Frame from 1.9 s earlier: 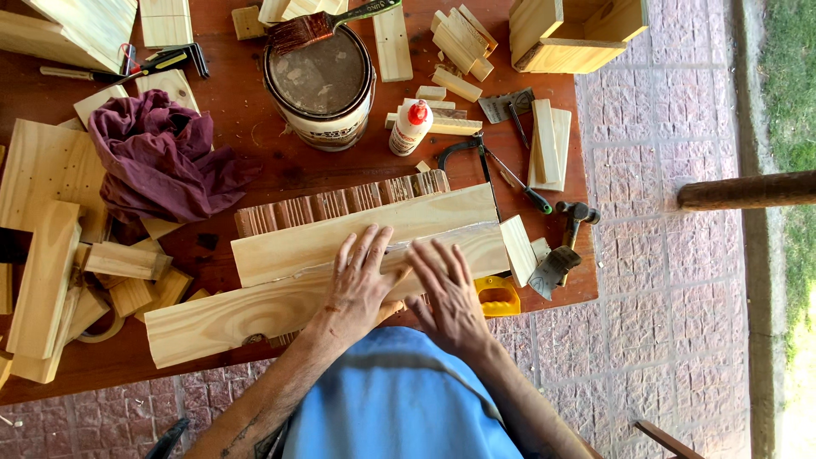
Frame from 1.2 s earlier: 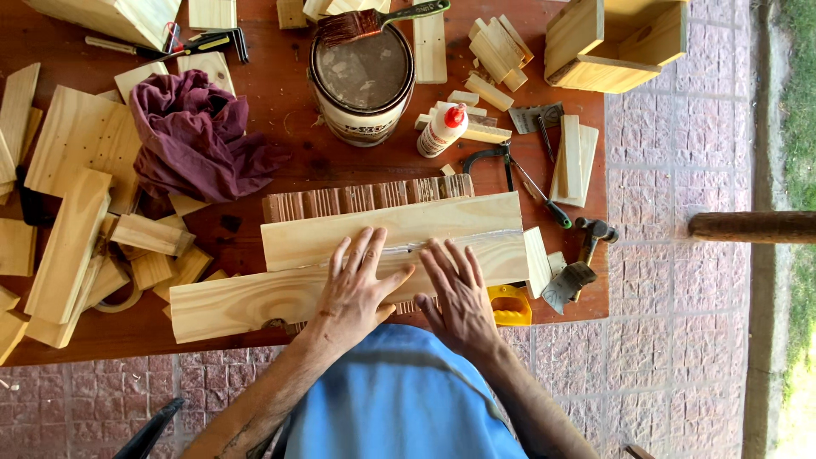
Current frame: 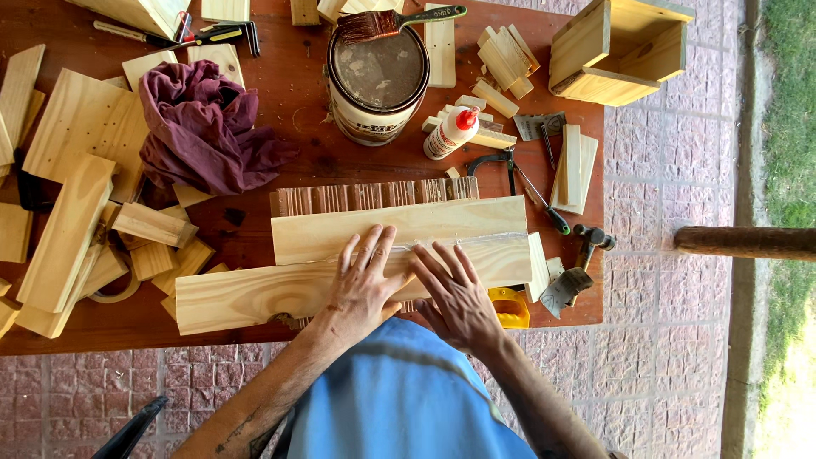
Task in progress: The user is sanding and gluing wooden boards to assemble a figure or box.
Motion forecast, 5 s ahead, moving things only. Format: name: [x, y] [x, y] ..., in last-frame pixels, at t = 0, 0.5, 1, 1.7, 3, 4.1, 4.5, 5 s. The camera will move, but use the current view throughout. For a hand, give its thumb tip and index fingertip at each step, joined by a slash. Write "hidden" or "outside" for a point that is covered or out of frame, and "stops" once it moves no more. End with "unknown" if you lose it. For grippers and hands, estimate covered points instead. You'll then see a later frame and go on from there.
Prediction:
left hand: [395, 306]/[417, 268] [397, 311]/[408, 274] [364, 320]/[382, 276] [356, 314]/[377, 276] [276, 282]/[264, 253] [256, 250]/[251, 276] [276, 249]/[275, 268] [276, 249]/[273, 268]
right hand: [416, 303]/[410, 261] [418, 302]/[415, 261] [398, 298]/[407, 283] [380, 297]/[390, 287] [332, 310]/[344, 295] [282, 321]/[302, 300] [287, 316]/[307, 295] [269, 329]/[292, 305]

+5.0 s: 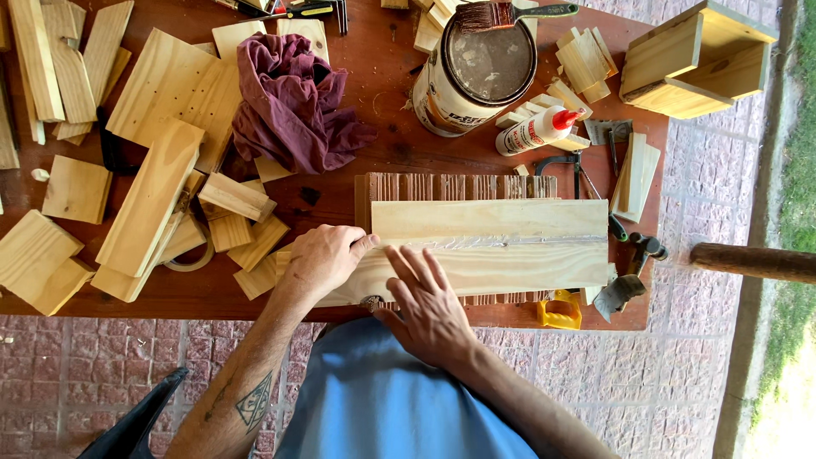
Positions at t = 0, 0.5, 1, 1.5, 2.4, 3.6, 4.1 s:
left hand: [371, 233]/[360, 252] [370, 232]/[361, 252] [370, 234]/[365, 249] [371, 232]/[365, 249] [381, 240]/[367, 247] [373, 231]/[364, 250] [372, 233]/[368, 230]
right hand: [374, 312]/[391, 290] [388, 311]/[409, 289] [419, 305]/[439, 286] [383, 313]/[405, 290] [375, 311]/[392, 289] [392, 310]/[409, 288] [365, 310]/[383, 285]

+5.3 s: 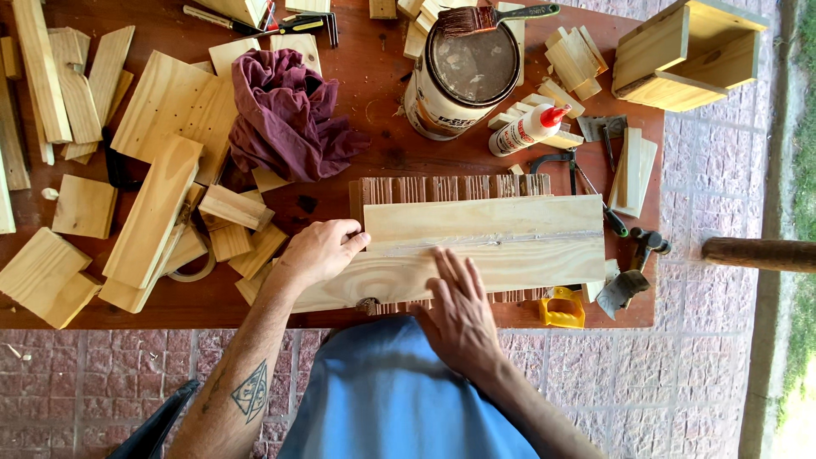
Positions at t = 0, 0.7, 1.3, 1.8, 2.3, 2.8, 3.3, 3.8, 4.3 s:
left hand: [364, 237]/[363, 234] [366, 235]/[365, 233] [364, 238]/[363, 235] [367, 238]/[363, 239] [367, 241]/[361, 245] [371, 253]/[350, 257] [364, 257]/[345, 266] [364, 257]/[344, 251] [366, 250]/[351, 236]
right hand: [408, 306]/[428, 293] [363, 316]/[383, 289] [446, 293]/[461, 277] [484, 283]/[497, 271] [549, 272]/[558, 263] [599, 240]/[591, 234] [593, 243]/[589, 240] [591, 241]/[584, 244] [596, 237]/[587, 236]

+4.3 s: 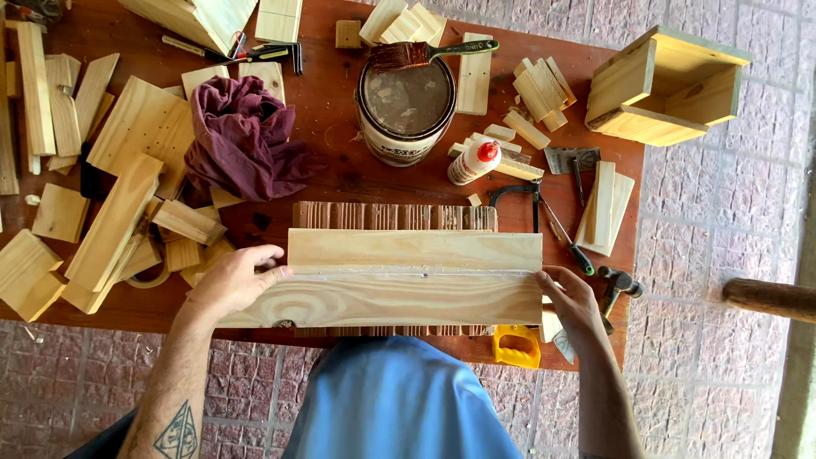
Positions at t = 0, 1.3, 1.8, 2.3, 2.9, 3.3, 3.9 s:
left hand: [290, 268]/[284, 253] [320, 342]/[344, 243] [314, 329]/[341, 251] stops
right hand: [537, 271]/[534, 269] [455, 328]/[438, 248] [451, 325]/[421, 252] [452, 324]/[419, 252] [494, 274]/[498, 215] [553, 267]/[566, 238] [501, 331]/[470, 251]

